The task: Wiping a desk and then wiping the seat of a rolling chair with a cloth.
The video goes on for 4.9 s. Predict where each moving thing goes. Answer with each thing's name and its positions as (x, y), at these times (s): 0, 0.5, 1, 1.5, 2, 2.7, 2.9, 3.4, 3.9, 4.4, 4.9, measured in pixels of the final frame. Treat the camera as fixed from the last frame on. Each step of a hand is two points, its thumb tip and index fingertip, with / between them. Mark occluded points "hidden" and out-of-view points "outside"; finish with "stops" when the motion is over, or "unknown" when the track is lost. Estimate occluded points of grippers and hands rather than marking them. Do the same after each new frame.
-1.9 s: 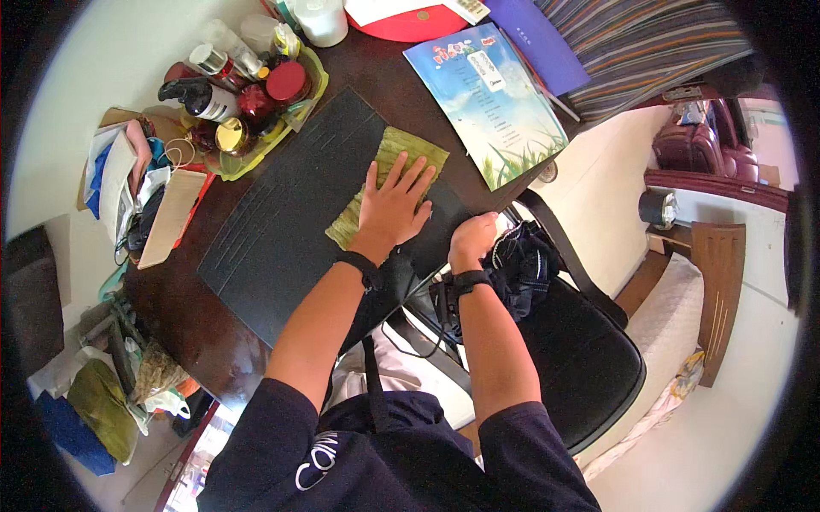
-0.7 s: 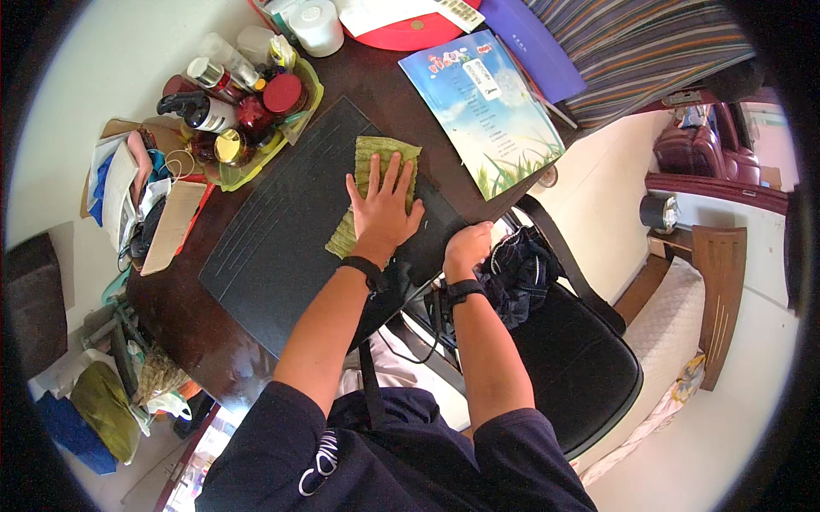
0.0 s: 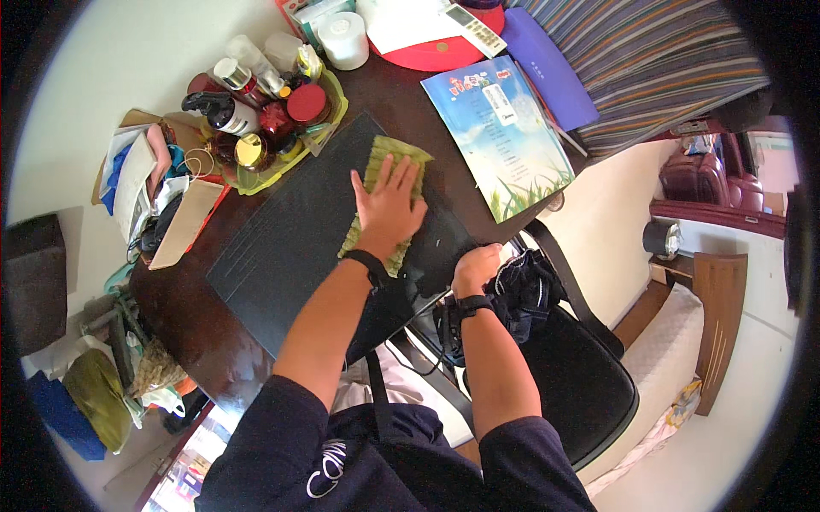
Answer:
green cleaning cloth: (386, 202) (369, 160) (367, 266) (359, 212) (363, 154) (296, 226) (248, 290) (248, 320) (239, 305) (230, 289) (267, 231)
left hand: (417, 200)/(415, 165) (390, 143)/(379, 108) (391, 261)/(372, 228) (381, 201)/(367, 163) (381, 135)/(361, 103) (309, 216)/(284, 188) (261, 277)/(231, 261) (261, 306)/(229, 293) unknown
right hand: (499, 244)/(483, 248) (496, 244)/(484, 249) (504, 242)/(486, 246) (503, 244)/(486, 248) (504, 244)/(489, 248) (514, 239)/(502, 246) (513, 238)/(500, 246) (519, 238)/(507, 243) (520, 237)/(511, 240) (518, 236)/(506, 244) (518, 238)/(504, 246)

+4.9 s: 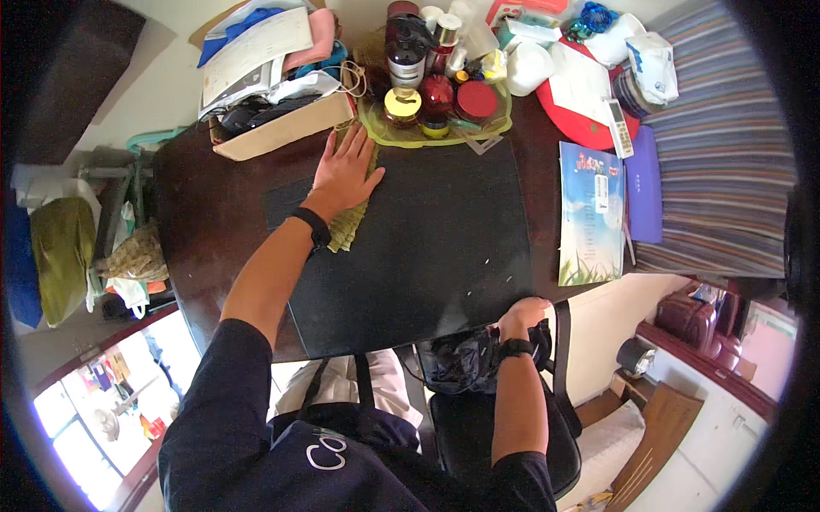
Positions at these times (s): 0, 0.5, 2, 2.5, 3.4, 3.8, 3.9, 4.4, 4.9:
green cleaning cloth: (350, 184) (340, 186) (239, 191) (237, 180) (228, 171) (247, 247) (263, 313) (231, 272) (270, 298)
left hand: (378, 169)/(367, 135) (359, 174)/(349, 140) (242, 165)/(233, 148) (238, 153)/(233, 134) (232, 156)/(224, 133) (253, 241)/(244, 213) (271, 310)/(257, 282) (236, 252)/(220, 228) (277, 289)/(256, 263)
right hand: (549, 303)/(531, 304) (549, 299)/(532, 302) (557, 303)/(544, 307) (560, 307)/(548, 312) (558, 303)/(546, 304) (554, 299)/(539, 300) (556, 299)/(541, 297) (552, 297)/(542, 295) (557, 294)/(545, 291)

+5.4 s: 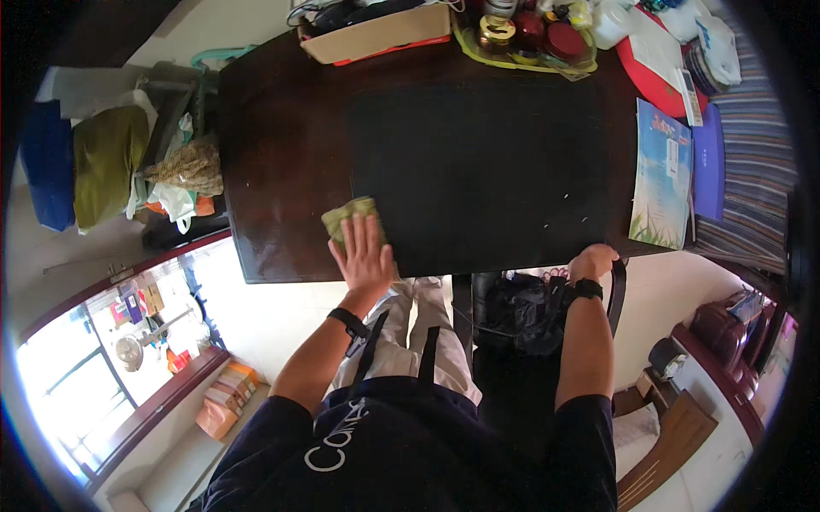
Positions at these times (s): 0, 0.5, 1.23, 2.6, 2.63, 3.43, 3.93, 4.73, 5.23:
green cleaning cloth: (360, 238) (461, 201) (504, 193) (433, 208) (432, 203) (437, 145) (429, 243) (457, 170) (472, 249)
left hand: (389, 246)/(373, 215) (495, 189)/(478, 150) (238, 254)/(248, 260) stops
right hand: (611, 251)/(598, 250) (609, 254)/(590, 253) (585, 247)/(594, 242) (369, 205)/(372, 171) (369, 197)/(374, 163) (374, 136)/(385, 104) (376, 264)/(386, 233) (401, 153)/(413, 120) (423, 269)/(439, 240)

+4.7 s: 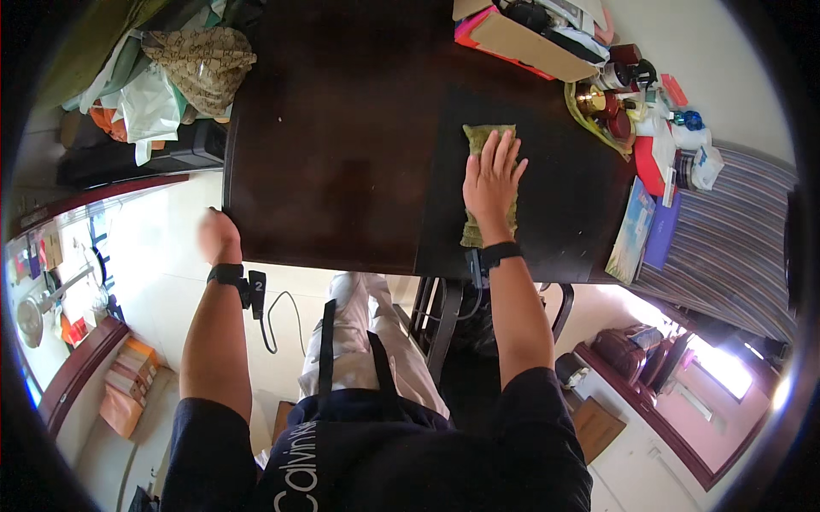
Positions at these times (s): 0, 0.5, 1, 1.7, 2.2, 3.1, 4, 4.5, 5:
green cleaning cloth: (489, 184) (471, 257) (502, 201) (464, 249) (528, 187) (488, 245) (527, 180) (503, 224) (486, 240)
right hand: (474, 156)/(498, 132) (449, 271)/(473, 246) (489, 164)/(511, 144) (450, 259)/(471, 233) (545, 141)/(561, 128) (480, 239)/(505, 220) (540, 134)/(554, 118) (494, 205)/(517, 186) (478, 225)/(506, 206)

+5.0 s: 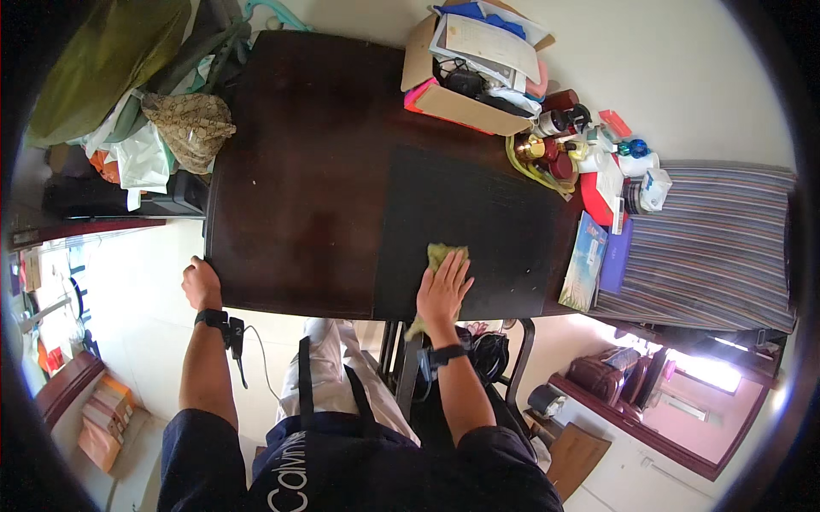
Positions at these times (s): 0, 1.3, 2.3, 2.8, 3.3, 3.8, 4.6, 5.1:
green cleaning cloth: (442, 284) (456, 260) (467, 227) (473, 222) (427, 290) (448, 245) (396, 283) (379, 270)
right hand: (430, 271)/(455, 253) (448, 246)/(467, 228) (471, 191)/(490, 181) (470, 199)/(485, 183) (411, 296)/(427, 271) (439, 218)/(456, 198) (375, 271)/(398, 249) (371, 244)/(393, 220)

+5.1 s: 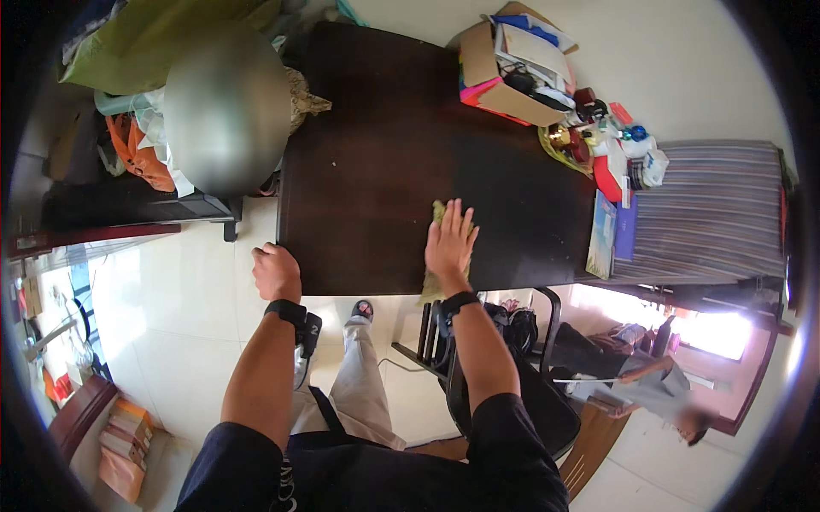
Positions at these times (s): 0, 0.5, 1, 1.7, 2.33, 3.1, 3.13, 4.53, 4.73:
green cleaning cloth: (443, 250) (411, 256) (375, 263) (393, 141) (345, 186) (373, 159) (371, 152) (324, 188) (316, 226)
left hand: (267, 246)/(267, 253) (266, 249)/(270, 259) (269, 243)/(273, 251) (270, 256)/(276, 266) stops

